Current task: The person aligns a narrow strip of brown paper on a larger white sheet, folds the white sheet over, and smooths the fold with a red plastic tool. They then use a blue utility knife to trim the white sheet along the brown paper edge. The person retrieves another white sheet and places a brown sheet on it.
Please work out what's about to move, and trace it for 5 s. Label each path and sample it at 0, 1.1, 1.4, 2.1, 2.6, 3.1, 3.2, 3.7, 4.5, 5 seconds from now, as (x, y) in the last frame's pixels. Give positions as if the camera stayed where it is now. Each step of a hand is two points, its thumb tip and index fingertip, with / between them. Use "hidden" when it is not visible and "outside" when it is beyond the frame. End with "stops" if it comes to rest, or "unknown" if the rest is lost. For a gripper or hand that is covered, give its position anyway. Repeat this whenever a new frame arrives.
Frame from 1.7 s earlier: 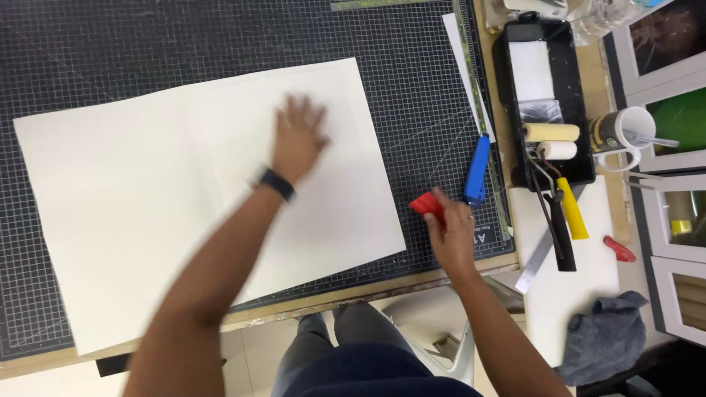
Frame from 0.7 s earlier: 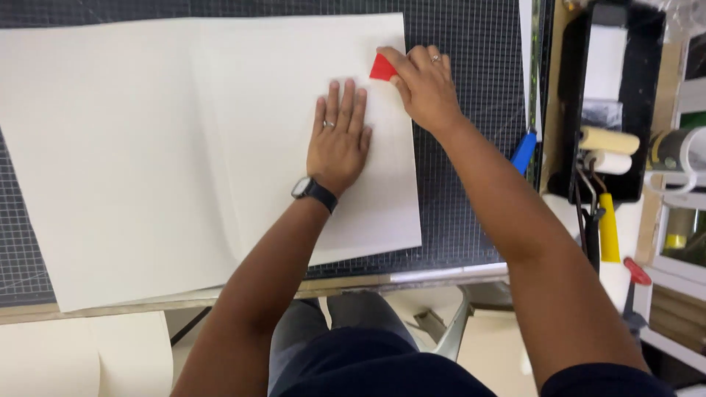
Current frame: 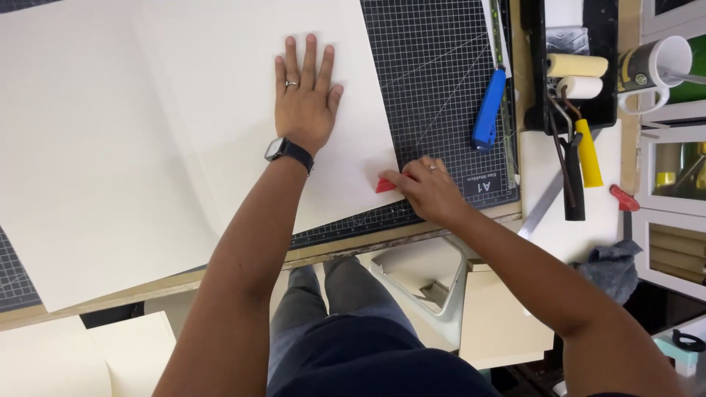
red plastic squeegee: (387, 184) (392, 118) (375, 49) (377, 144) outside (385, 160) (388, 178) (217, 165) (167, 143) (181, 157)
large white sheet backed with brown board: (176, 121) (178, 129) (175, 128) (172, 128) (177, 129) (177, 121) (172, 126) (172, 136) (149, 141) (144, 147)
left hand: (341, 84)/(331, 46) (340, 87)/(336, 50) (339, 87)/(335, 50) (335, 84)/(330, 47) (334, 84)/(325, 46) (334, 85)/(324, 48) (332, 89)/(324, 52) (251, 207)/(211, 177) (239, 239)/(209, 211) (241, 269)/(223, 250)
right hand: (402, 184)/(383, 172) (389, 128)/(408, 103) (373, 64)/(392, 32) (389, 143)/(376, 121) outside (398, 163)/(382, 146) (403, 181)/(387, 164) (233, 162)/(209, 146) (186, 150)/(156, 127) (203, 167)/(177, 150)

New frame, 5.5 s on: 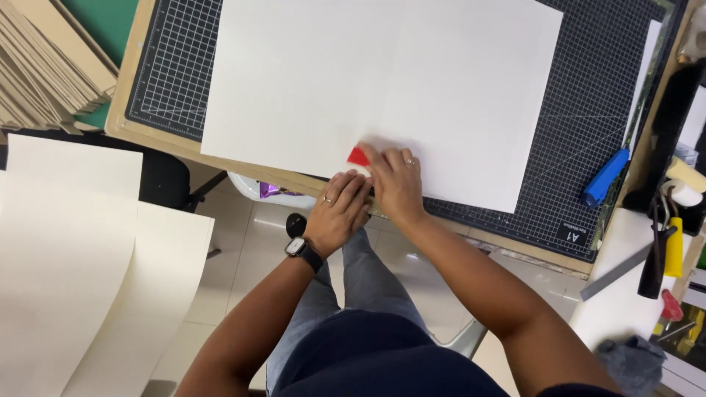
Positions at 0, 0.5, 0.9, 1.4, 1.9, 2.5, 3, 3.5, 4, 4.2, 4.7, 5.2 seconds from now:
red plastic squeegee: (360, 156) (377, 100) outside (378, 149) (403, 35) (390, 17) outside (412, 32) (382, 53) (387, 69) (376, 100) (387, 130)
large white sheet backed with brown board: (377, 72) (378, 73) (376, 66) (380, 66) (376, 64) (378, 58) (371, 60) (358, 80) (358, 78) (358, 79) (363, 80) (359, 92)
left hand: (372, 205)/(374, 183) (371, 204)/(374, 183) (375, 202)/(373, 181) (395, 189)/(391, 165) (400, 183)/(389, 166) (399, 179)/(393, 159) (400, 173)/(391, 163) (480, 80)/(460, 41) (479, 82)/(459, 51) (476, 83)/(458, 60) (485, 65)/(463, 55) (480, 70)/(467, 39)
right hand: (368, 171)/(361, 146) (384, 112)/(379, 93) outside (398, 150)/(383, 134) (413, 56)/(411, 32) (406, 40)/(396, 15) outside (417, 22)/(403, 20) (393, 48)/(377, 48) (396, 61)/(384, 65) (382, 91)/(374, 90) (386, 120)/(382, 119)

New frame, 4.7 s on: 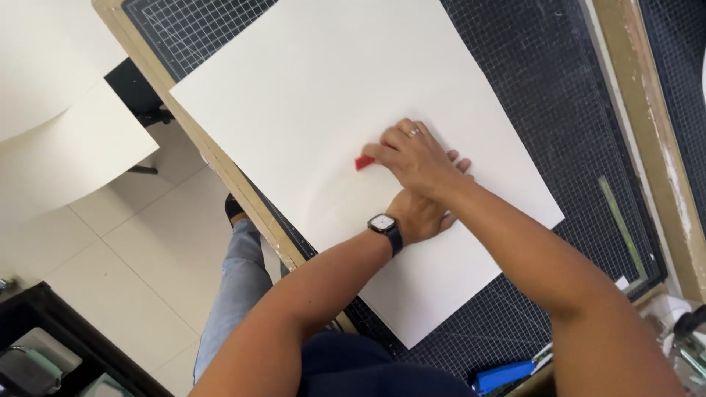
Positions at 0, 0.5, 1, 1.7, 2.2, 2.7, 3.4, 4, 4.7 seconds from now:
red plastic squeegee: (365, 162) (352, 195) (318, 195) (456, 112) (442, 73) (408, 113) (312, 196) (396, 178) (375, 151)
large white sheet backed with brown board: (364, 138) (361, 142) (366, 139) (367, 132) (360, 140) (358, 143) (364, 147) (365, 132) (380, 131)
left hand: (468, 210)/(460, 185) (468, 206)/(476, 174) (462, 214)/(474, 176) (457, 214)/(470, 172) (460, 210)/(470, 169) (456, 212)/(468, 173) (462, 214)/(473, 174) (363, 248)/(376, 215) (299, 270)/(324, 236)
right hand: (375, 159)/(370, 152) (357, 187)/(356, 183) (330, 192)/(323, 186) (454, 124)/(451, 105) (454, 71)/(444, 66) (416, 110)/(408, 106) (323, 192)/(316, 187) (402, 187)/(411, 168) (377, 169)/(388, 147)

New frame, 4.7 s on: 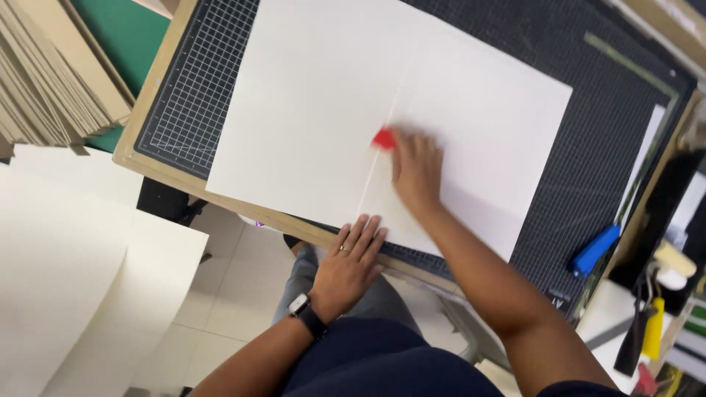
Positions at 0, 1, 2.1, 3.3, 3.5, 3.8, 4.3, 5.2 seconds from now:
red plastic squeegee: (384, 139) (369, 206) (412, 72) (434, 39) (431, 33) (432, 25) (384, 147) (419, 100)
left hand: (383, 266)/(387, 229) (370, 273)/(380, 239) stops
right hand: (394, 151)/(393, 129) (378, 215)/(375, 198) (423, 88)/(425, 66) (440, 60)/(445, 32) (437, 53)/(443, 26) (435, 50)/(443, 23) (392, 161)/(393, 142) (426, 116)/(429, 95)

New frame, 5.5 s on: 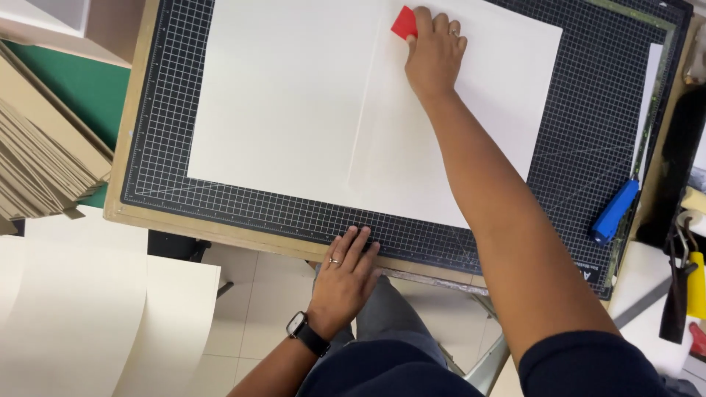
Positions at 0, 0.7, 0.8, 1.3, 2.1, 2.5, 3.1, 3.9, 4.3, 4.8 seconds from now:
red plastic squeegee: (405, 23) outside outside (376, 156) (366, 195) (520, 193) (544, 69) (507, 197) (511, 199) (513, 219)
large white sheet backed with brown board: (373, 94) (373, 94) (374, 92) (378, 98) (376, 106) (381, 106) (384, 97) (388, 100) stops
left hand: (380, 268)/(379, 243) (400, 209)/(393, 168) (401, 209)/(392, 168) (395, 225)/(390, 190) (385, 248)/(382, 216) (456, 207)/(463, 175) (492, 186)/(493, 144) stops
right hand: (416, 45)/(419, 19) (425, 11)/outside (422, 13)/outside (384, 169)/(376, 146) (376, 203)/(368, 181) (517, 203)/(527, 180) (548, 85)/(552, 66) (515, 204)/(510, 188) (517, 209)/(515, 193) (520, 223)/(516, 212)

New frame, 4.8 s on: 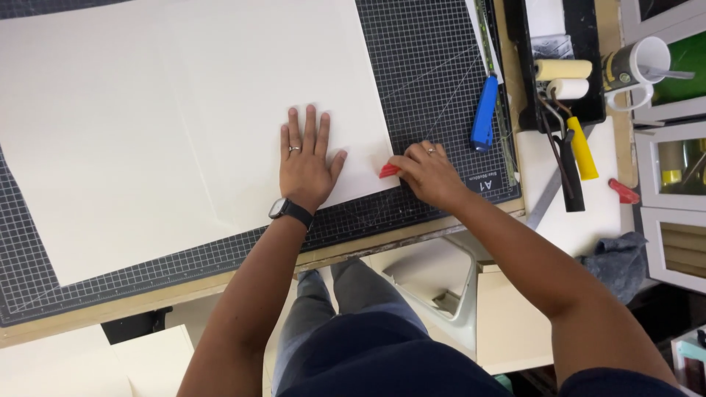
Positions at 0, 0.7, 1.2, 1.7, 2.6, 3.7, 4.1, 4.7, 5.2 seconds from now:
red plastic squeegee: (389, 170) outside (368, 112) (431, 158) (464, 173) (468, 168) (471, 172) (469, 168) (469, 167)
large white sheet backed with brown board: (196, 124) (191, 122) (193, 121) (196, 149) (188, 212) hidden hidden (250, 121) (254, 130)
left hand: (346, 152)/(327, 116) (344, 152)/(324, 113) (346, 154)/(327, 118) (340, 180)/(326, 145) (273, 288)/(291, 273) unknown
right hand: (396, 171)/(390, 162) outside (378, 118)/(369, 104) (429, 169)/(439, 143) (457, 179)/(484, 164) (457, 172)/(488, 162) (462, 177)/(489, 163) (456, 173)/(487, 161) (458, 172)/(489, 158)

